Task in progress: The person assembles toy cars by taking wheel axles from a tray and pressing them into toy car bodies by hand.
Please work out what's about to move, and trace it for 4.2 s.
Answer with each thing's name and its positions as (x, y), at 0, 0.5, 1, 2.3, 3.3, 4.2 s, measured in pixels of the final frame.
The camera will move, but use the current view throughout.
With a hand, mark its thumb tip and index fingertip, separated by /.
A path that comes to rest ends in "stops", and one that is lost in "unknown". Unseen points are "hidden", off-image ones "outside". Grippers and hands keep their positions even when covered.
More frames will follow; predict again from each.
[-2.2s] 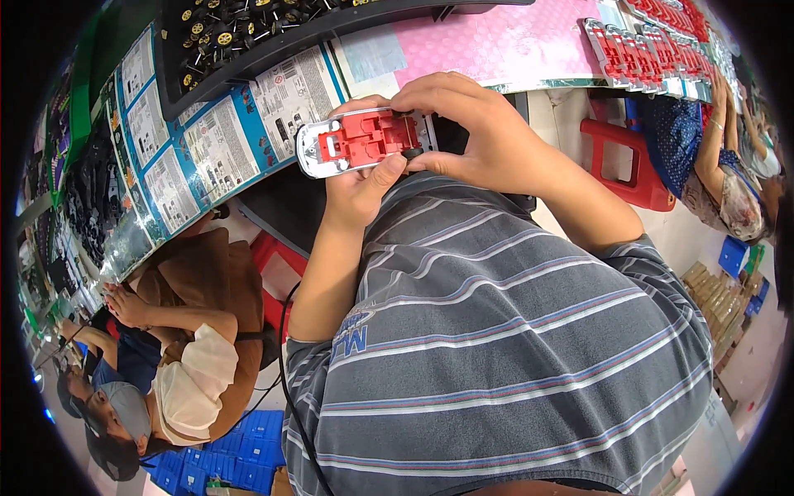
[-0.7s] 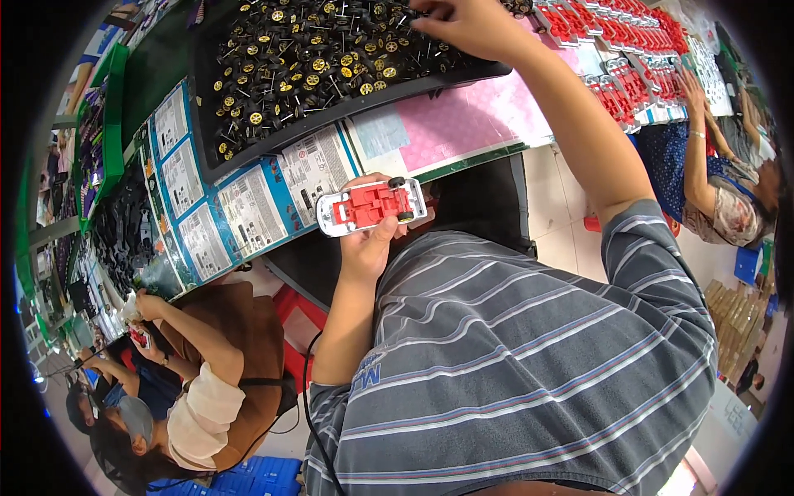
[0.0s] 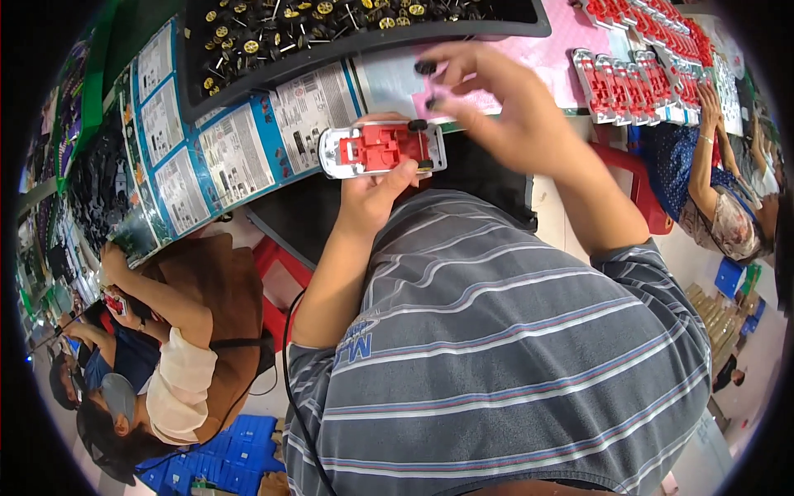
white toy car body with red interior: (382, 149) (376, 156) (375, 170) (374, 171) (379, 170) (382, 171)
axle with black and yellow wheels: (422, 145) (415, 151) (415, 162) (415, 163) (429, 159) (425, 165)
axle with black and yellow wheels: (431, 86) (435, 146) (432, 160) (437, 150) (454, 155) (443, 161)
left hand: (412, 165)/(397, 122) (408, 173)/(384, 125) (412, 191)/(380, 134) (425, 197)/(380, 133) (428, 192)/(389, 133) (423, 200)/(392, 135)
right hand: (443, 113)/(448, 82) (453, 174)/(447, 134) (453, 190)/(436, 138) (452, 186)/(440, 133) (454, 184)/(428, 124) (447, 190)/(418, 137)

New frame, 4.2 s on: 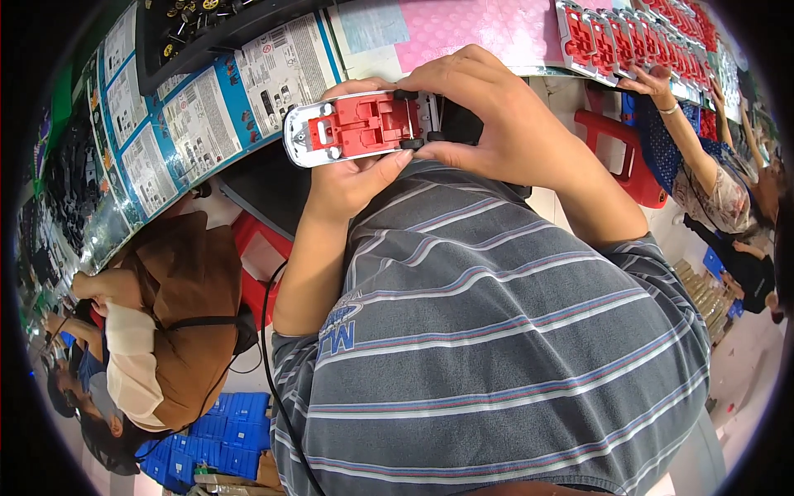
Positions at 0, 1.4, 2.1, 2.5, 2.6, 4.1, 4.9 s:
right hand: (435, 148)/(401, 86) (425, 157)/(413, 75) stops

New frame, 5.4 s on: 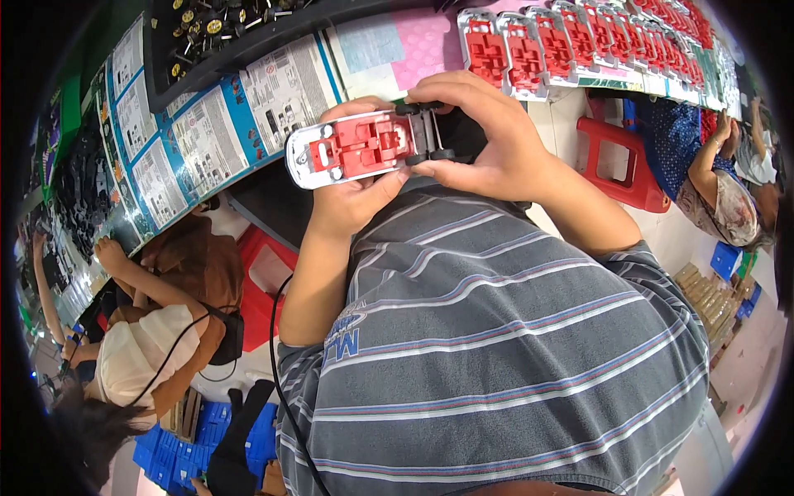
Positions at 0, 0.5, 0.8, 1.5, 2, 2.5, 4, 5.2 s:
axle with black and yellow wheels: (411, 134) (410, 133) (409, 133) (408, 132) (400, 134) (402, 136) (406, 139) (395, 140)
axle with black and yellow wheels: hidden hidden hidden hidden hidden outside (426, 131) (422, 137)
left hand: (407, 174)/(370, 110) (389, 168)/(355, 112) (389, 169)/(358, 117) (406, 171)/(376, 113) (402, 170)/(373, 117) (403, 169)/(375, 120) (404, 175)/(370, 117) (404, 178)/(361, 117)
right hand: (429, 169)/(416, 92) outside outside (427, 96)/(420, 24) outside outside (426, 165)/(407, 105) (423, 179)/(406, 96)

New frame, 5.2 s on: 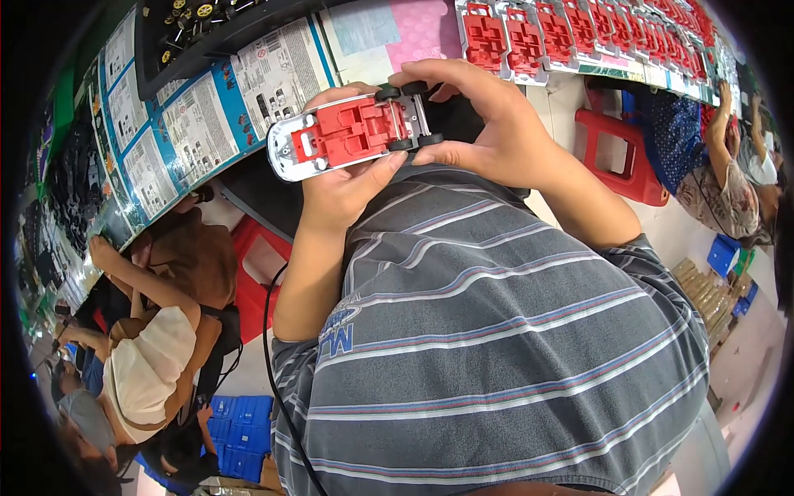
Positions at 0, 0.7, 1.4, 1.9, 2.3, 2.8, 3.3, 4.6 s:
axle with black and yellow wheels: hidden hidden hidden hidden hidden hidden (415, 96) (412, 112)
right hand: (422, 159)/(406, 71) (425, 159)/(403, 79) (421, 159)/(399, 77) outside outside outside (423, 138)/(407, 59) (425, 149)/(400, 78)

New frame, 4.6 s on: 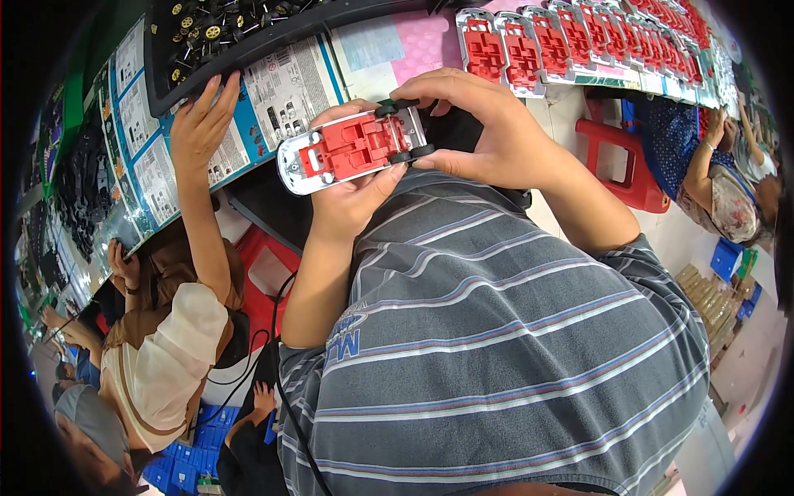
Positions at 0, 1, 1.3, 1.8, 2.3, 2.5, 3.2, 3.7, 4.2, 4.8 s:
axle with black and yellow wheels: hidden hidden hidden hidden outside (445, 25) (411, 121) stops
left hand: (402, 171)/(357, 110) (408, 157)/(371, 107) (385, 165)/(347, 114) (411, 162)/(379, 111) (390, 158)/(356, 112) (393, 158)/(352, 98) (399, 164)/(354, 107) stops
right hand: (427, 161)/(403, 94) outside unknown

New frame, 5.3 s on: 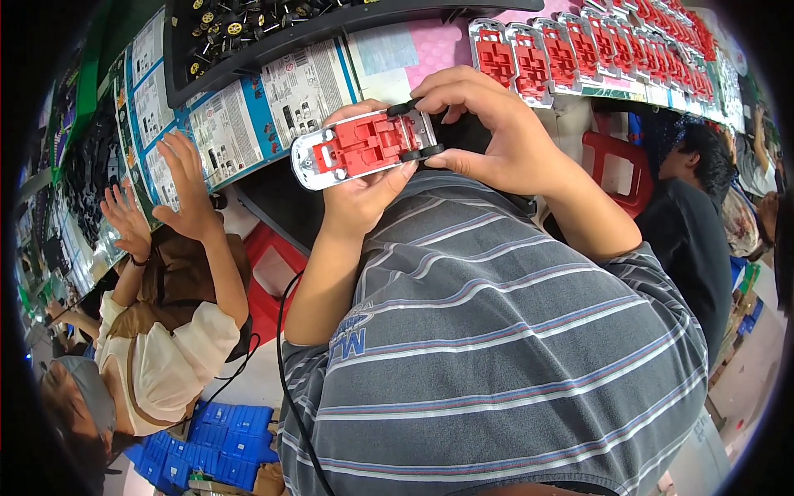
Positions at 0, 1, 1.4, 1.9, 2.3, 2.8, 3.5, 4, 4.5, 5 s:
white toy car body with red interior: (363, 144) (362, 151) (360, 149) (362, 146) (363, 151) (362, 148) (365, 142) (356, 136) (357, 151) (359, 161)
axle with black and yellow wheels: (423, 126) (431, 130) (425, 128) (425, 126) (427, 129) outside hidden hidden hidden hidden
axle with black and yellow wheels: hidden hidden hidden hidden hidden hidden hidden outside (415, 128) (422, 141)
left hand: (413, 168)/(372, 109) (415, 173)/(367, 112) (414, 171)/(367, 110) (413, 169)/(369, 108) (415, 171)/(368, 110) (408, 168)/(364, 113) (408, 162)/(370, 112) (402, 157)/(364, 106) (408, 175)/(359, 114) (412, 183)/(363, 123)
right hand: (438, 161)/(424, 111) (446, 169)/(432, 111) (439, 165)/(425, 110) (440, 165)/(425, 110) (443, 167)/(426, 111) (532, 15)/outside outside (482, 13)/outside (427, 166)/(406, 94) (432, 181)/(406, 114)

